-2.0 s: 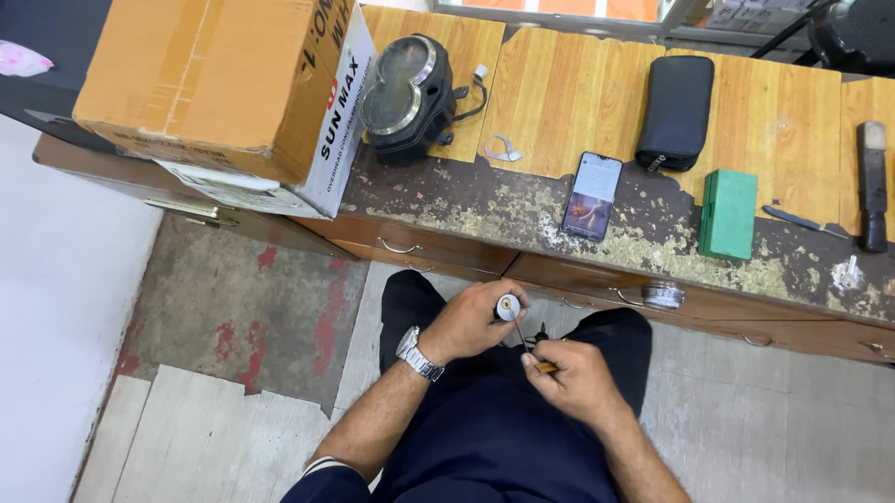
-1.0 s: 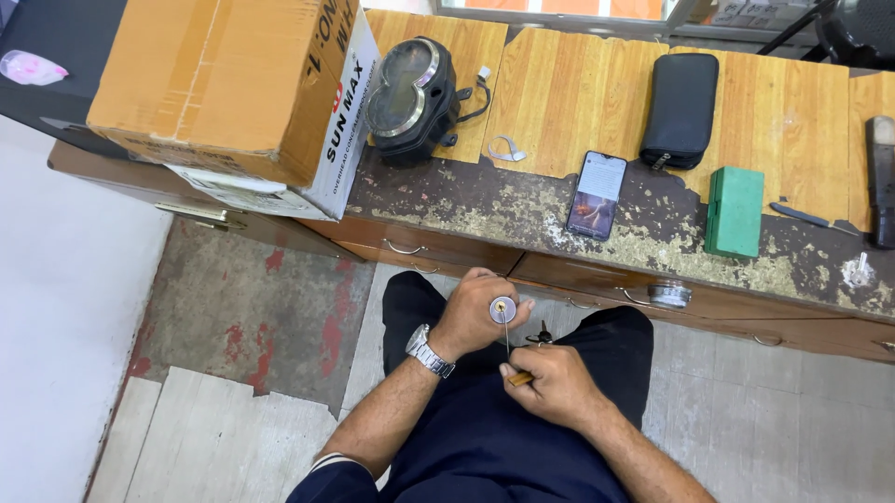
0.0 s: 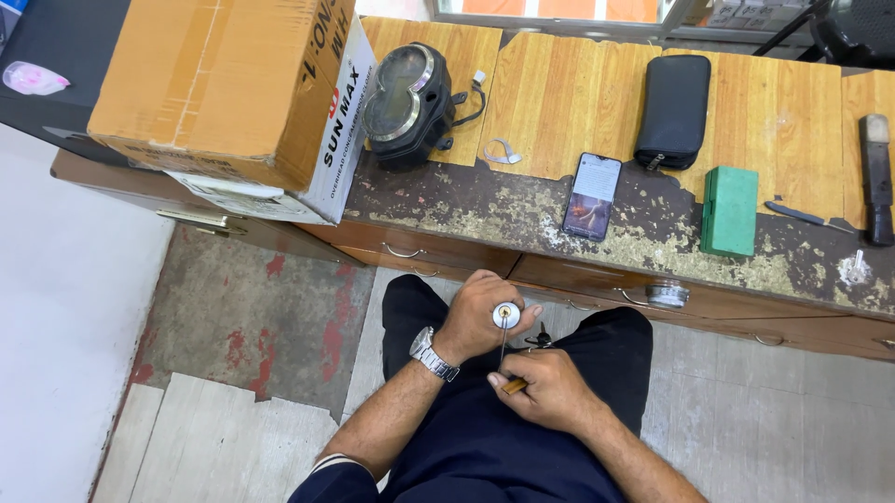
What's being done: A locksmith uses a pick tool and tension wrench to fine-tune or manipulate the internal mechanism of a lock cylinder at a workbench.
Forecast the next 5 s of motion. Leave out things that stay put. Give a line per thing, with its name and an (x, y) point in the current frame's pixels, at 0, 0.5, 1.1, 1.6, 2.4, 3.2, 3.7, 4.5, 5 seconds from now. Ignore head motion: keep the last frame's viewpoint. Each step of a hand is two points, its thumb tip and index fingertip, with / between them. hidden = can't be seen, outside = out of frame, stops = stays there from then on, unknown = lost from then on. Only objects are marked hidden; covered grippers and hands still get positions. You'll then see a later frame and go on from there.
orange-handled lock pick: (515, 386) (557, 366) (580, 333) (556, 365) (540, 381) (532, 394) (552, 388) (532, 393) (549, 361)
thin metal tension wrench: (503, 342) (525, 328) (541, 315) (534, 331) (521, 357) (519, 364) (532, 357) (511, 346) (519, 324)
left hand: (539, 309)/(518, 314) (532, 327)/(513, 320) (499, 276)/(541, 324) (536, 351)/(520, 327) (536, 343)/(509, 322) (534, 338)/(508, 329) (517, 354)/(525, 335) (531, 353)/(516, 310) (541, 321)/(515, 299)
right hand: (489, 377)/(517, 388) (537, 358)/(564, 375) (563, 325)/(574, 347) (538, 364)/(552, 374) (522, 372)/(546, 386) (520, 382)/(545, 398) (530, 377)/(565, 394) (500, 386)/(524, 408) (527, 351)/(530, 356)

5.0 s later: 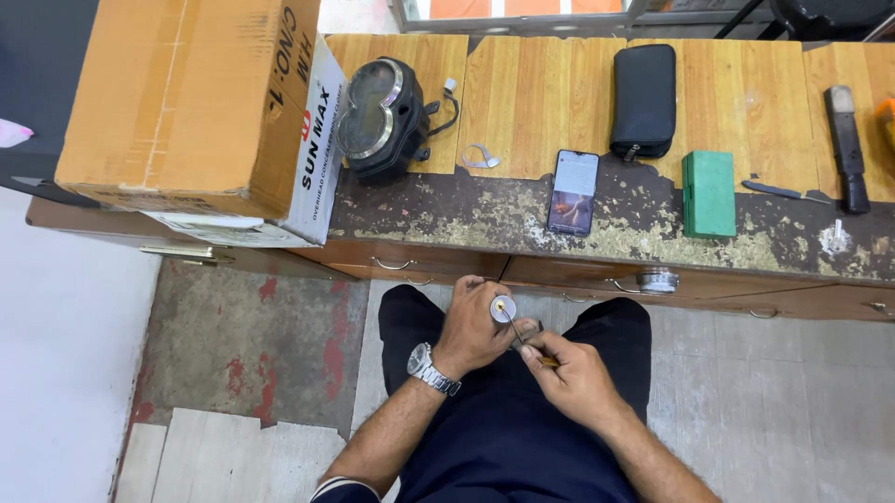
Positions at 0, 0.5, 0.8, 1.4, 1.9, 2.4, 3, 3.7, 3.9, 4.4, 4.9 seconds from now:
silver lock cylinder: (502, 309) (511, 319) (502, 336) (497, 358) (496, 361) (505, 364) (505, 365) (498, 362) (495, 371) (488, 383) (489, 384)
orange-handled lock pick: (548, 362) (536, 356) (536, 366) (560, 388) (567, 366) (573, 346) (572, 348) (567, 375) (566, 384) (568, 390) (554, 399)
thin metal tension wrench: (515, 328) (518, 341) (519, 350) (522, 369) (537, 352) (536, 356) (530, 360) (544, 350) (521, 368) (519, 377) (513, 383)
left hand: (535, 323)/(508, 304) (527, 324)/(519, 318) (523, 355)/(509, 352) (525, 381)/(543, 354) (538, 370)/(531, 353) (536, 365)/(531, 356) (532, 368)/(530, 352) (522, 377)/(506, 372) (522, 392)/(506, 385) (512, 398)/(495, 394) (512, 401)/(494, 394)
right hand: (525, 354)/(529, 359) (519, 354)/(540, 368) (524, 371)/(538, 378) (536, 382)/(550, 388) (626, 345)/(624, 324) (543, 362)/(537, 350) (537, 355)/(541, 360) (564, 352)/(555, 350) (537, 366)/(526, 365) (538, 374)/(532, 375) (524, 381)/(517, 381)

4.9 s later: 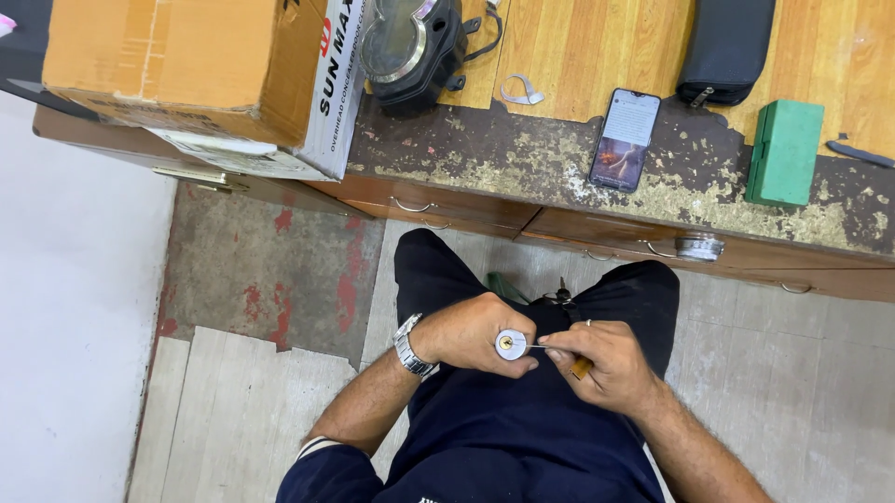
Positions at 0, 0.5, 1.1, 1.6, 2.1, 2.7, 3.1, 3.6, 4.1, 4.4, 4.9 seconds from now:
silver lock cylinder: (510, 344) (510, 343) (509, 334) (509, 334) (510, 326) (511, 321) (517, 322) (508, 328) stops
orange-handled lock pick: (580, 367) (574, 368) (566, 364) (565, 366) (568, 359) (566, 357) (585, 360) (613, 364) (589, 363) stops
thin metal tension wrench: (537, 347) (535, 345) (533, 338) (528, 339) (530, 331) (531, 327) (534, 328) (553, 324) (532, 337) stops
left hand: (533, 363)/(514, 355) (531, 364)/(510, 356) (528, 358)/(508, 351) (528, 352)/(507, 347) (533, 352)/(516, 346) (532, 345)/(518, 343) (537, 341)/(518, 336) (538, 332)/(508, 332) (533, 344)/(514, 339) (532, 348)/(516, 344) (531, 351)/(515, 347)
right hand: (549, 345)/(541, 345) (548, 344)/(539, 346) (542, 345)/(538, 335) (545, 341)/(539, 335) (564, 340)/(532, 322) (548, 335)/(528, 322) (553, 336)/(535, 323) (578, 343)/(575, 331) (553, 349)/(547, 339) stops

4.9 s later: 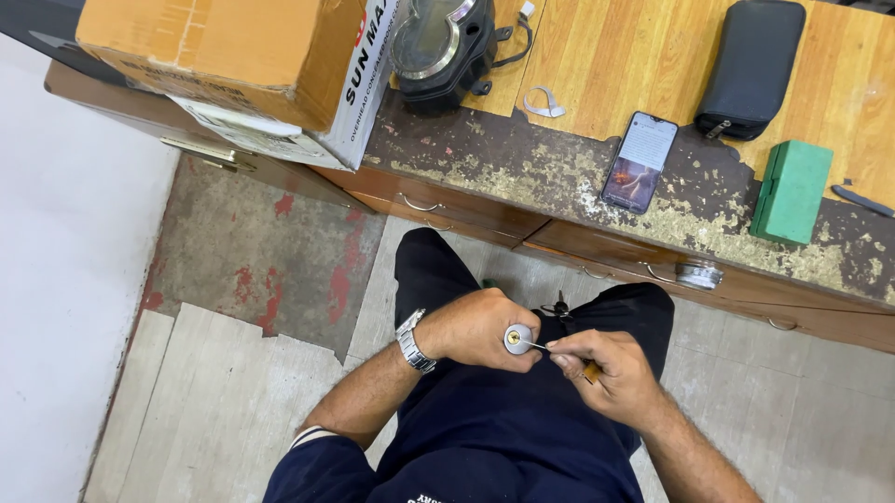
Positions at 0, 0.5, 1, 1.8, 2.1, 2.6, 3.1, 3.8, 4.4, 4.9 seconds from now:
silver lock cylinder: (517, 338) (514, 339) (515, 342) (521, 332) (520, 332) (524, 340) (529, 344) (510, 300) (519, 297) (514, 292)
orange-handled lock pick: (592, 372) (594, 371) (587, 371) (574, 364) (579, 358) (589, 372) (607, 366) (600, 286) (588, 316) (598, 321)
thin metal tension wrench: (538, 347) (538, 347) (536, 347) (537, 337) (542, 336) (545, 339) (555, 341) (541, 288) (552, 282) (545, 275)
left hand: (537, 358)/(521, 352) (534, 361)/(518, 353) (535, 365)/(518, 356) (537, 350)/(518, 349) (533, 359)/(524, 348) (546, 350)/(534, 339) (563, 349)/(579, 322) (540, 304)/(543, 286) (554, 286)/(563, 274) (545, 281)/(552, 267)
right hand: (556, 359)/(552, 348) (559, 359)/(553, 349) (554, 358)/(549, 349) (551, 349)/(546, 337) (555, 345)/(545, 336) (567, 348)/(557, 336) (574, 343)/(578, 337) (584, 283)/(581, 266) (592, 296)/(572, 291) (595, 329)/(578, 310)

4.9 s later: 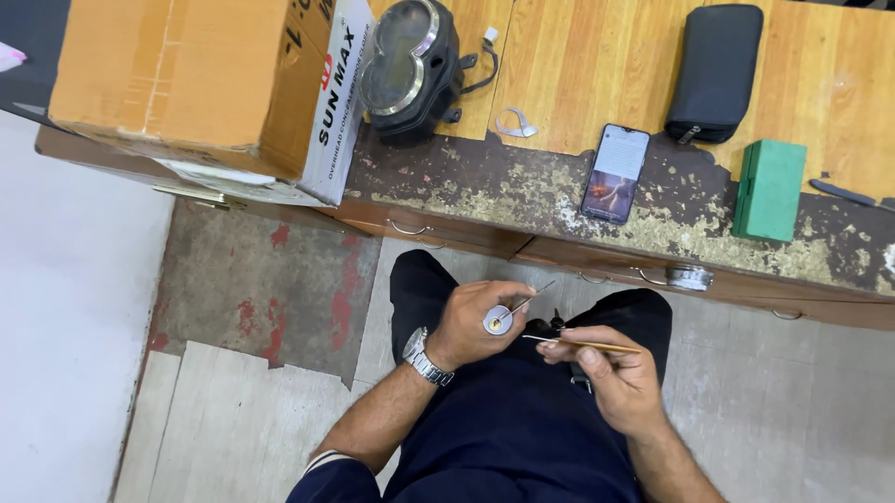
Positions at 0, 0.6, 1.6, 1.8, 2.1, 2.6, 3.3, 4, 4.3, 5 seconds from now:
silver lock cylinder: (498, 320) (503, 329) (519, 335) (520, 336) (517, 338) (517, 341) (519, 352) stops
orange-handled lock pick: (583, 344) (556, 373) (558, 384) (561, 386) (552, 403) (555, 402) (558, 376) (550, 380) (553, 374) (550, 390)
thin metal tension wrench: (527, 300) (535, 305) (542, 318) (543, 317) (540, 319) (549, 312) (546, 337) (549, 334) stops
left hand: (528, 306)/(533, 293) (533, 315)/(538, 300) (539, 329)/(548, 308) (538, 327)/(549, 310) (539, 322)/(546, 308) (538, 326)/(548, 309) (546, 346)/(555, 324) stops
right hand: (581, 353)/(563, 333) (538, 367)/(532, 362) (534, 369)/(527, 363) (536, 371)/(527, 363) (529, 383)/(521, 373) (528, 380)/(521, 372) (537, 373)/(527, 364) (531, 374)/(528, 360) (534, 370)/(530, 359) (529, 378)/(523, 369)

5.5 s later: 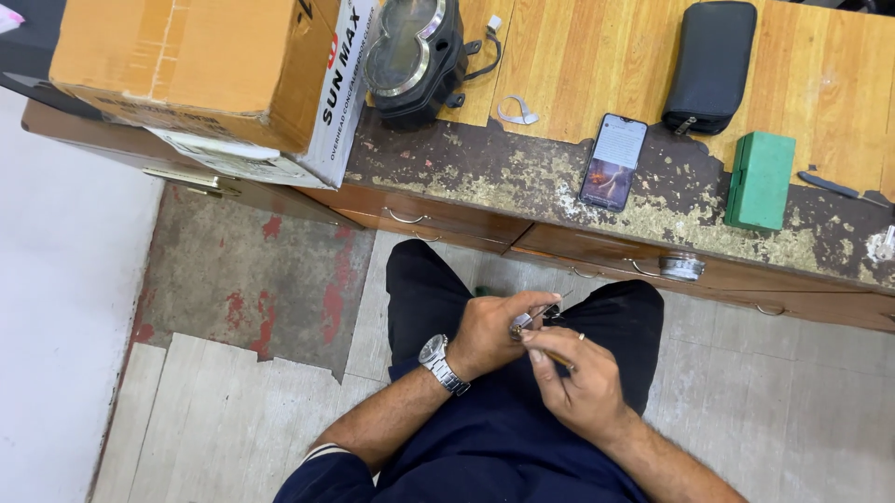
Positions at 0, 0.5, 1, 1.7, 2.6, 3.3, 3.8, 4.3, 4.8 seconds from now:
silver lock cylinder: (520, 324) (517, 330) (519, 330) (519, 338) (517, 340) (517, 313) (507, 311) (450, 255) (266, 324)
orange-handled lock pick: (552, 356) (558, 352) (542, 370) (554, 361) (550, 346) (552, 364) (590, 339) (563, 242) outside
thin metal tension wrench: (551, 305) (548, 312) (549, 313) (547, 321) (562, 319) (546, 304) (535, 295) (474, 238) (267, 307)
left hand: (539, 323)/(555, 299) (543, 322)/(557, 304) (548, 327)/(559, 304) (546, 324)/(558, 309) (545, 343)/(557, 315) (544, 320)/(554, 296) (527, 301)/(543, 286) (471, 244)/(483, 230) (269, 305)/(271, 286)
right hand: (534, 350)/(530, 339) (538, 350)/(532, 340) (527, 362)/(528, 349) (533, 358)/(524, 346) (534, 352)/(526, 336) (524, 346)/(518, 337) (578, 337)/(563, 318) (544, 236)/(523, 250) (118, 10)/(114, 38)

